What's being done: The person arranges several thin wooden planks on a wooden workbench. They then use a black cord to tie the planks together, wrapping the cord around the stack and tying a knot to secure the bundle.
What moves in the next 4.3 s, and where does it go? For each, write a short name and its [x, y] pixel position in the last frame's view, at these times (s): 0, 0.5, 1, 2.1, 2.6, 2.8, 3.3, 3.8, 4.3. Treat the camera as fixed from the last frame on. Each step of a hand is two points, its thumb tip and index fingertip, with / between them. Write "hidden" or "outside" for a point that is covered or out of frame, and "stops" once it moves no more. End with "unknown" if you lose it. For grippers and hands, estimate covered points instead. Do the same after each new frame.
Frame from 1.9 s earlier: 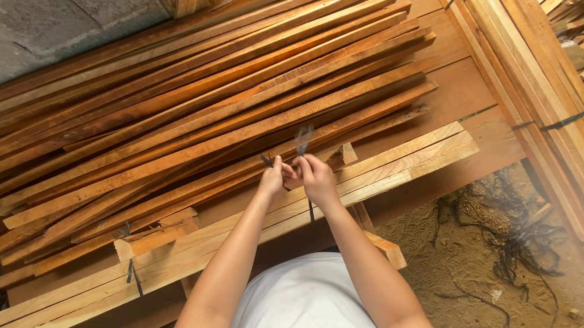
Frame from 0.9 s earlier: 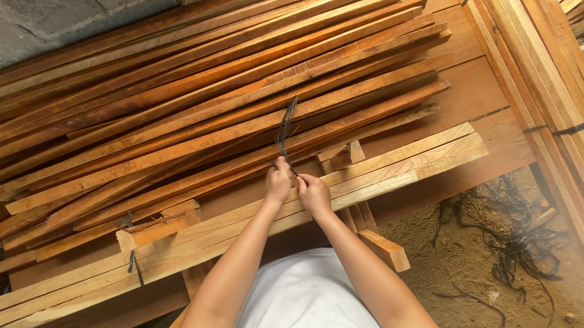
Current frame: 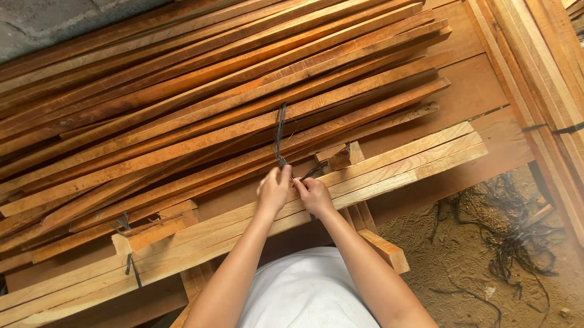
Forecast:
left hand: [289, 164]/[279, 171] [293, 170]/[295, 181] [296, 185]/[296, 182] [300, 182]/[296, 182] [296, 178]/[294, 179] [292, 173]/[291, 180] [287, 171]/[288, 178] [299, 180]/[298, 183] [298, 177]/[298, 181]
right hand: [296, 182]/[295, 189] [294, 178]/[292, 187] [300, 179]/[298, 185] [300, 195]/[296, 198] [298, 189]/[297, 180] [302, 183]/[295, 179] [299, 206]/[299, 210] [296, 204]/[298, 204] [289, 201]/[288, 193]

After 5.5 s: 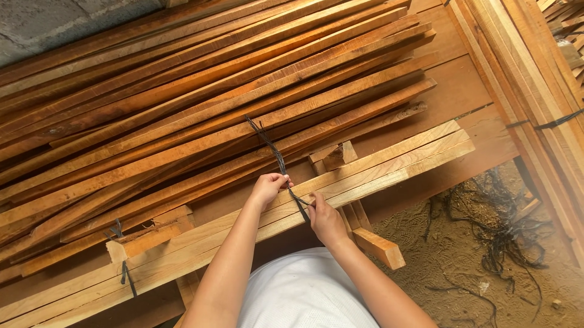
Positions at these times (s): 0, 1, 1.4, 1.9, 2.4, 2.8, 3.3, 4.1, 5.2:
left hand: [290, 177]/[292, 181] [292, 178]/[292, 180] [291, 176]/[293, 179] [287, 183]/[287, 183] [276, 194]/[276, 194] [287, 205]/[287, 205] [287, 195]/[292, 203] [283, 193]/[282, 197] [284, 169]/[291, 174]
right hand: [311, 209]/[312, 195] [283, 201]/[283, 199] [290, 206]/[296, 207] [290, 205]/[294, 205] [290, 204]/[292, 204] [295, 195]/[292, 200] [298, 201]/[294, 207] [297, 197]/[290, 202] [301, 199]/[295, 202]

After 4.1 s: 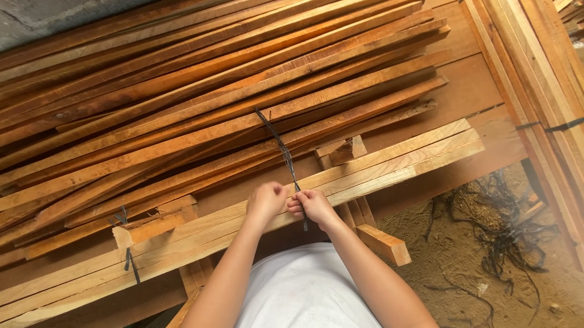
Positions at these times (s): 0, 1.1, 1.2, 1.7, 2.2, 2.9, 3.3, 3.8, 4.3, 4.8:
black cord: [297, 186] [295, 182] [295, 182] [300, 184] [299, 184] [299, 182] [303, 182] [297, 175] [294, 165] [295, 169]
left hand: [285, 189]/[284, 193] [287, 165]/[293, 171] [287, 165]/[293, 172] [303, 183]/[301, 182] [299, 170]/[303, 179] [292, 167]/[298, 173] [298, 166]/[305, 173] [290, 162]/[295, 168] [287, 146]/[294, 149] [288, 176]/[291, 174]
right hand: [299, 193]/[292, 198] [303, 195]/[297, 199] [303, 196]/[296, 199] [305, 195]/[297, 200] [305, 195]/[297, 200] [308, 195]/[299, 200] [308, 195]/[306, 201] [308, 166]/[300, 174] [291, 171]/[293, 177] [290, 171]/[294, 180]

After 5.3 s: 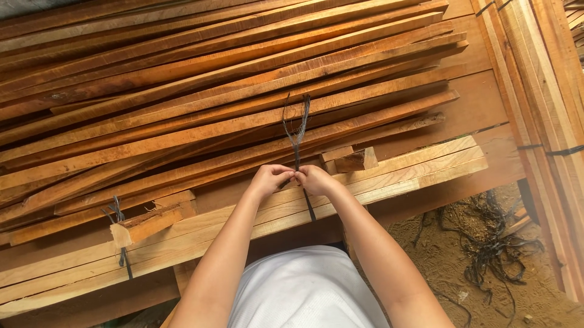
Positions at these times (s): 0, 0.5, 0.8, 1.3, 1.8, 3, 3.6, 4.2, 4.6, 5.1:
right hand: [295, 175]/[299, 186] [297, 171]/[295, 180] [302, 168]/[298, 173] [296, 173]/[297, 180] [291, 179]/[295, 173] [302, 170]/[300, 178] [305, 180]/[301, 175] [305, 182]/[307, 180] [309, 182]/[316, 164] [307, 183]/[307, 169]

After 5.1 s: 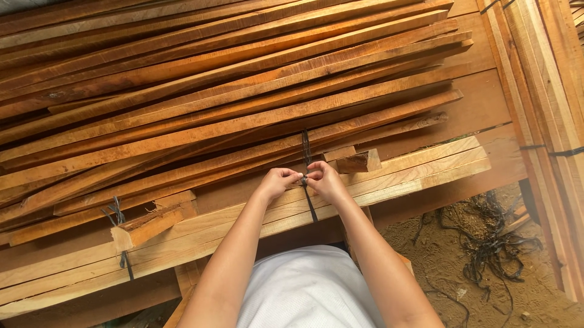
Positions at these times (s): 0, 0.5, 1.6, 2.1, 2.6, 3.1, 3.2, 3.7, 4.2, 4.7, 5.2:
bundle of pale wooden planks: [241, 226] [241, 226] [241, 226] [241, 226] [241, 226] [241, 226] [241, 226] [241, 226] [241, 226] [242, 238] [242, 254]
black cord: [305, 179] [305, 178] [305, 183] [305, 180] [304, 177] [301, 177] [301, 178] [302, 182] [305, 164] [305, 164] [330, 198]
left hand: [303, 177]/[301, 178] [302, 178]/[301, 178] [292, 163]/[277, 180] [305, 173]/[302, 180] [303, 170]/[301, 170] [298, 170]/[298, 170] [298, 169]/[297, 169] [297, 167]/[296, 167] [270, 179]/[259, 177] [266, 226]/[244, 208] [262, 236]/[239, 209]
right hand: [307, 183]/[307, 169] [309, 182]/[303, 171] [305, 194]/[310, 193] [304, 193]/[307, 194] [303, 191]/[305, 193] [299, 193]/[301, 191] [298, 196]/[302, 192] [297, 198]/[308, 203] [283, 185]/[289, 179] [267, 213]/[292, 200] [275, 229]/[292, 199]

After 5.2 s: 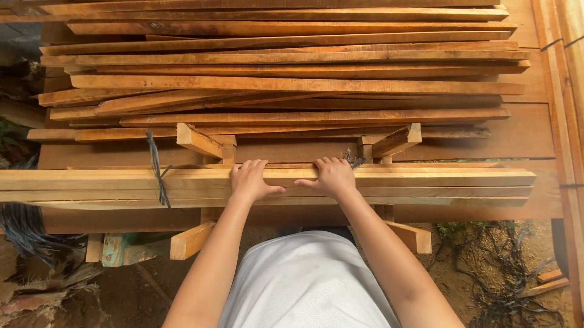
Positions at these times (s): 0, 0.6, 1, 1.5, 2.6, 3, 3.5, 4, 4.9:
bundle of pale wooden planks: [265, 187] [265, 210] [263, 211] [264, 207] [258, 205] [262, 204] [256, 210] [275, 210] [248, 201]
black cord: [354, 166] [360, 201] [359, 202] [360, 198] [356, 201] [352, 200] [357, 207] [376, 209] [365, 191]
left hand: [281, 190]/[266, 163] [265, 219]/[268, 189] [271, 219]/[266, 191] [273, 216]/[268, 190] [245, 203]/[253, 212] [262, 229]/[252, 209] [241, 219]/[248, 196] [272, 225]/[265, 195] [201, 185]/[231, 192]
right hand: [296, 182]/[316, 165] [302, 223]/[313, 190] [301, 221]/[311, 193] [302, 219]/[312, 191] [278, 206]/[287, 194] [271, 231]/[275, 183] [286, 224]/[285, 199] [309, 226]/[312, 192] [220, 185]/[239, 197]

